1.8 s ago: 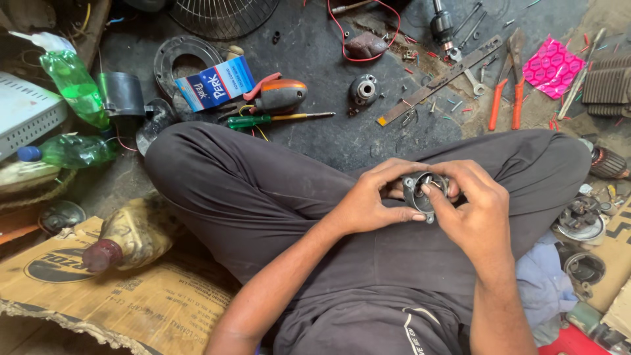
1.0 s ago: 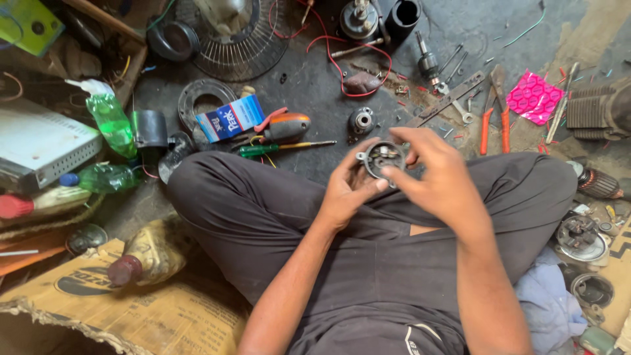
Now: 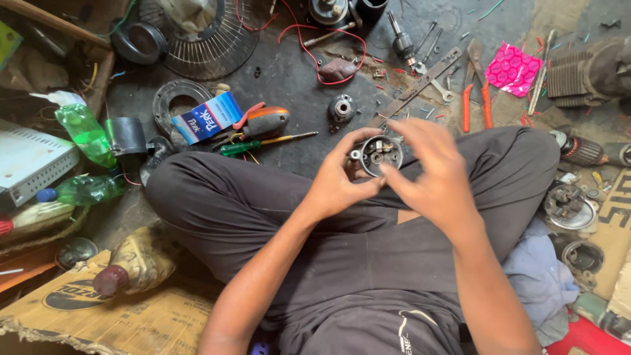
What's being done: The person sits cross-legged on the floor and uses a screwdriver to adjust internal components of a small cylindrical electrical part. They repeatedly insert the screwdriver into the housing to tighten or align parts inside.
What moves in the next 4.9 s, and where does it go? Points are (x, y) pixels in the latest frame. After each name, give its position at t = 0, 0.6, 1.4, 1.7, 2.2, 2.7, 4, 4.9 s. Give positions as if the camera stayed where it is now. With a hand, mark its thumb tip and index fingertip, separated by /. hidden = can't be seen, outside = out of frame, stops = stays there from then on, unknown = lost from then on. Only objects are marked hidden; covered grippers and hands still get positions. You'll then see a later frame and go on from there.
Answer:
round metal motor brush housing: (381, 157) (347, 156) (345, 156) (336, 156) (318, 134) (344, 159) (343, 163) (346, 171)
left hand: (375, 179)/(370, 130) (352, 180)/(344, 133) (349, 180)/(343, 136) (345, 179)/(333, 136) (329, 156)/(310, 114) (352, 182)/(344, 136) (357, 186)/(350, 139) (354, 171)/(353, 151)
right hand: (391, 164)/(400, 132) (348, 153)/(346, 134) (347, 155)/(344, 137) (351, 166)/(355, 129) (348, 226)/(331, 190) (341, 161)/(333, 139) (352, 164)/(349, 154) (355, 169)/(355, 162)

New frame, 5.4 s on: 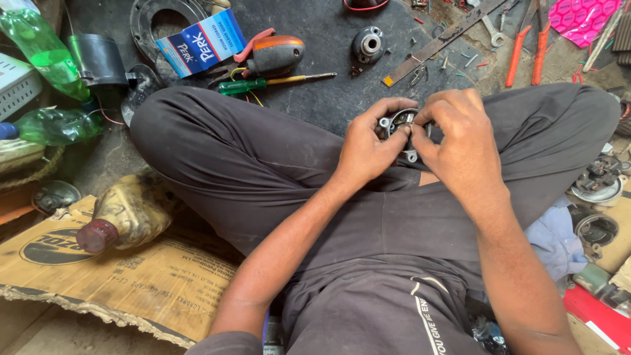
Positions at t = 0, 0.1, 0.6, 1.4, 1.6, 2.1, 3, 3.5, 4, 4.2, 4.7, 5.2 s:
round metal motor brush housing: (404, 131) (407, 129) (406, 127) (395, 122) (358, 101) (359, 87) (416, 128) (418, 130) (421, 134) (420, 133) (422, 135) (423, 138)
left hand: (407, 128)/(413, 105) (404, 129)/(410, 106) (401, 124)/(409, 100) (390, 121)/(392, 99) (357, 99)/(357, 72) (350, 97)/(352, 61) (400, 142)/(412, 102) (398, 139)/(422, 103) (395, 142)/(426, 106) stops
right hand: (416, 129)/(422, 119) (413, 133)/(419, 111) (411, 123)/(413, 103) (402, 123)/(404, 91) (448, 83)/(458, 57) (425, 66)/(434, 55) (419, 148)/(425, 135) (430, 155)/(433, 134) (419, 153)/(422, 136) (420, 151)/(425, 134) (424, 156)/(427, 137) (422, 158)/(424, 138)

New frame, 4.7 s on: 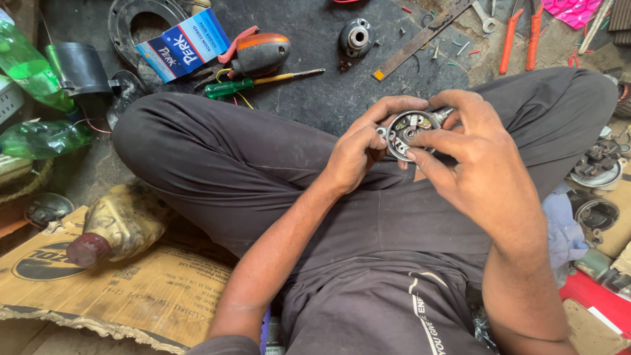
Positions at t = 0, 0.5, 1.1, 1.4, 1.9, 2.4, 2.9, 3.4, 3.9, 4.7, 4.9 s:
round metal motor brush housing: (412, 135) (414, 138) (412, 137) (409, 135) (408, 133) (412, 152) (414, 155) (414, 152) (415, 152) (399, 128) (402, 126)
left hand: (380, 142)/(418, 104) (382, 144)/(419, 107) (382, 140)/(419, 106) (392, 150)/(415, 103) (397, 148)/(415, 109) (403, 155)/(426, 127) (399, 156)/(431, 127) (392, 151)/(430, 127) (398, 157)/(429, 125) (393, 140)/(407, 98) (396, 141)/(409, 97)
right hand: (415, 158)/(417, 138) (413, 159)/(414, 139) (409, 154)/(413, 136) (444, 156)/(461, 119) (419, 160)/(419, 142) (413, 176)/(415, 158) (415, 176)/(415, 157) (414, 173)/(415, 154) (415, 171)/(415, 151) (401, 38)/(398, 30) (403, 33)/(401, 27)

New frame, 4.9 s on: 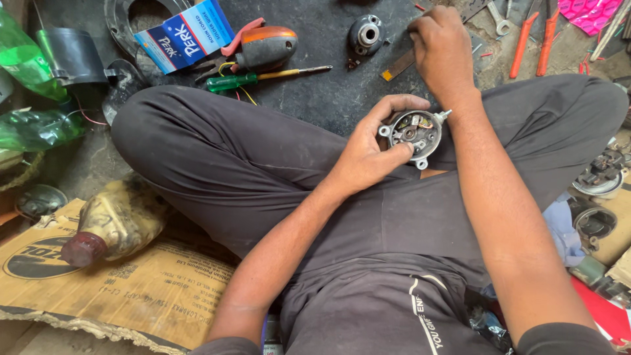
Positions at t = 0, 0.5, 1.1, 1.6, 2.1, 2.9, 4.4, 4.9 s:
round metal motor brush housing: (414, 134) (417, 136) (418, 147) (419, 144) (427, 155) (424, 166) stops
left hand: (407, 149)/(423, 105) (406, 151)/(426, 109) (415, 160)/(430, 119) (412, 157)/(433, 118) (410, 156)/(439, 128) (415, 159)/(439, 141) (412, 152)/(440, 145) (411, 151)/(440, 144)
right hand: (416, 35)/(415, 28) (477, 137)/(483, 125) (430, 165)/(423, 148) (449, 155)/(446, 146) (447, 175)/(449, 163) (418, 183)/(429, 169) (421, 186)/(428, 172) (420, 187)/(422, 169)

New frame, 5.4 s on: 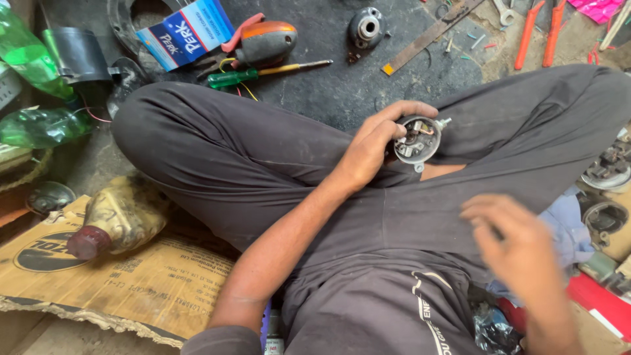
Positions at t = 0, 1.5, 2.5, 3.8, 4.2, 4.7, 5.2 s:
round metal motor brush housing: (417, 139) (415, 164) (393, 143) (407, 177) (408, 184) (408, 170) (405, 150)
green-handled screwdriver with yellow shaft: (260, 72) (260, 72) (260, 72) (593, 82) (562, 66) (560, 75) (568, 135)
left hand: (398, 129)/(431, 114) (418, 129)/(438, 143) (387, 108)/(414, 122) (421, 149)/(434, 166) (424, 156)/(438, 174) (413, 131)/(434, 157) (391, 109)/(427, 128)
right hand: (475, 219)/(467, 209) (485, 174)/(494, 168) (342, 62)/(336, 47) (543, 103)/(535, 96) (535, 99)/(515, 90) (532, 96)/(519, 91) (519, 145)/(514, 135)

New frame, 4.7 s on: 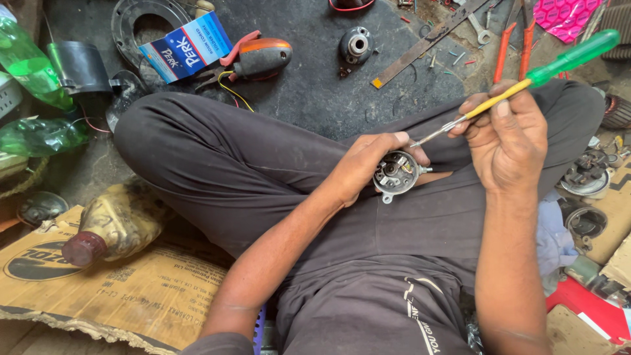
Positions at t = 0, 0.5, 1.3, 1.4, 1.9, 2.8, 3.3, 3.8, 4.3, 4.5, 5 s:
round metal motor brush housing: (396, 173) (393, 154) (399, 156) (402, 157) (405, 158) stops
green-handled screwdriver with yellow shaft: (527, 83) (537, 134) (535, 158) (523, 158) (518, 182) (480, 198) (490, 202) (522, 181) (536, 175) (536, 176) (546, 165)
left hand: (400, 136)/(420, 160) (379, 115)/(413, 133) (399, 145)/(418, 136) (403, 159)/(420, 136) (406, 170)/(424, 138) (411, 173)/(429, 136) (409, 173)/(428, 136) (411, 170)/(431, 140) (409, 166)/(429, 141) (406, 163)/(427, 142) (407, 161)/(428, 140)
right hand: (506, 103)/(494, 99) (496, 146)/(491, 137) (494, 165)/(496, 154) (485, 164)/(488, 155) (480, 172)/(485, 162) (453, 183)/(457, 172) (464, 184)/(469, 174) (484, 176)/(491, 167) (496, 173)/(504, 164) (496, 174)/(504, 164) (504, 165)/(508, 157)

